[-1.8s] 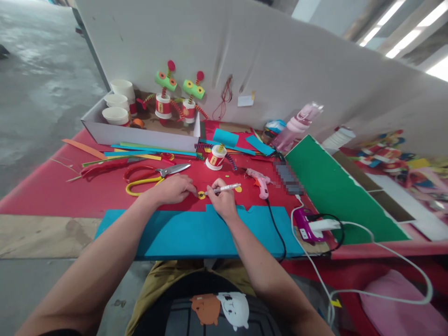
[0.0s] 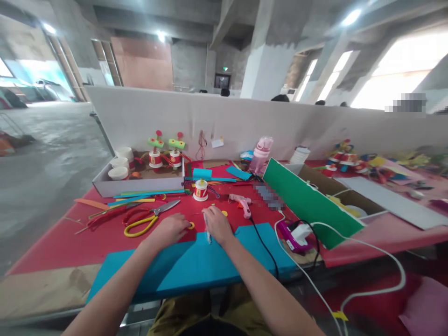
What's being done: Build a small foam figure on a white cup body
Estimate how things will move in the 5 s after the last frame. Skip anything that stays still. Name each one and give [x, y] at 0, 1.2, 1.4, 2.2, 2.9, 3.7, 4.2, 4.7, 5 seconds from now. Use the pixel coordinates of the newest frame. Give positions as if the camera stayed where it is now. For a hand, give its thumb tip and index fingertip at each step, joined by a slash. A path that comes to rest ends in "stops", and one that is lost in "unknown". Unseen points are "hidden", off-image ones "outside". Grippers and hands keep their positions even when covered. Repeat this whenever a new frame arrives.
white marker pen: [207, 231] [213, 210] [199, 207] [186, 199] [180, 197] [173, 195] stops
yellow foam disc with black center: [191, 226] hidden hidden hidden hidden [199, 198] [195, 200] stops
left hand: [185, 228]/[187, 229] [193, 204]/[197, 203] [190, 201]/[193, 200] [183, 196]/[186, 194] [185, 197]/[188, 196] [191, 200]/[196, 198] [195, 200]/[192, 201] stops
right hand: [205, 216]/[202, 215] [221, 218]/[221, 216] [207, 211]/[208, 207] [193, 203]/[189, 203] [193, 203]/[187, 200] [200, 198]/[202, 202] stops

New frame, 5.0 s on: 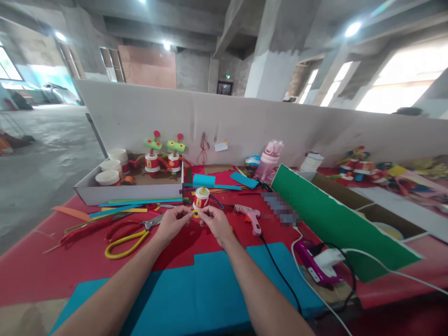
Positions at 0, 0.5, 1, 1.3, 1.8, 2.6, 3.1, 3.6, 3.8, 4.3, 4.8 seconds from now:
white marker pen: [167, 206] [167, 206] [167, 206] [167, 206] [177, 207] [211, 218] [213, 219] [211, 222] [206, 222] stops
yellow foam disc with black center: [195, 214] [195, 215] [195, 215] [196, 218] [191, 233] stops
left hand: [194, 214]/[193, 217] [193, 213]/[192, 215] [193, 214]/[192, 215] [194, 215]/[192, 220] [163, 204]/[168, 203] [190, 221]/[194, 217] [174, 232]/[188, 235] stops
right hand: [198, 212]/[199, 215] [197, 214]/[199, 217] [200, 209]/[200, 214] [197, 216]/[198, 220] [198, 214]/[199, 224] [202, 209]/[196, 211] [196, 220]/[202, 223] [194, 220]/[200, 224] [192, 223]/[198, 227] stops

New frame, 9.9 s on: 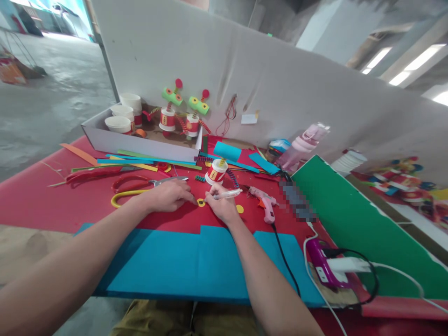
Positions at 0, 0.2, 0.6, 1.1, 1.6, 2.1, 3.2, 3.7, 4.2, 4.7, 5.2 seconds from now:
white marker pen: [225, 194] [225, 194] [225, 194] [224, 194] [224, 194] [225, 194] [229, 192] [225, 194] [225, 195] [263, 201] [260, 209]
left hand: [182, 198]/[197, 205] [182, 198]/[197, 205] [182, 198]/[197, 205] [182, 198]/[197, 205] [182, 198]/[197, 205] [182, 198]/[197, 205] [183, 198]/[197, 205] [183, 198]/[196, 205] [183, 198]/[196, 205] [184, 195]/[194, 201] [222, 224]/[225, 213]
right hand: [206, 193]/[212, 198] [206, 192]/[211, 198] [206, 193]/[211, 198] [206, 192]/[211, 198] [206, 193]/[211, 198] [207, 193]/[212, 198] [208, 195]/[212, 198] [206, 196]/[211, 200] [205, 195]/[210, 199] [241, 190]/[246, 198] [239, 198]/[244, 206]

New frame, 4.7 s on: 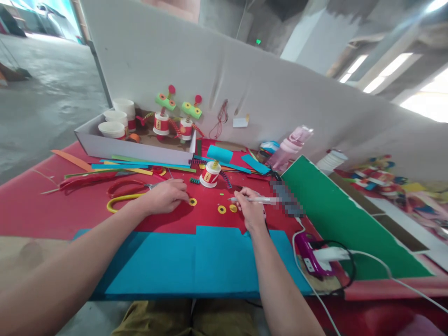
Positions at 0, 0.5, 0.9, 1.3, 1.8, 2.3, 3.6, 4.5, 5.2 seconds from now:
white marker pen: [255, 200] [252, 208] stops
left hand: [181, 197]/[190, 203] [217, 224]/[220, 213] [217, 221]/[221, 213] stops
right hand: [234, 190]/[239, 198] [232, 198]/[237, 206] [232, 200]/[237, 207] [231, 201]/[236, 207] [231, 201]/[236, 207] [232, 201]/[236, 207] stops

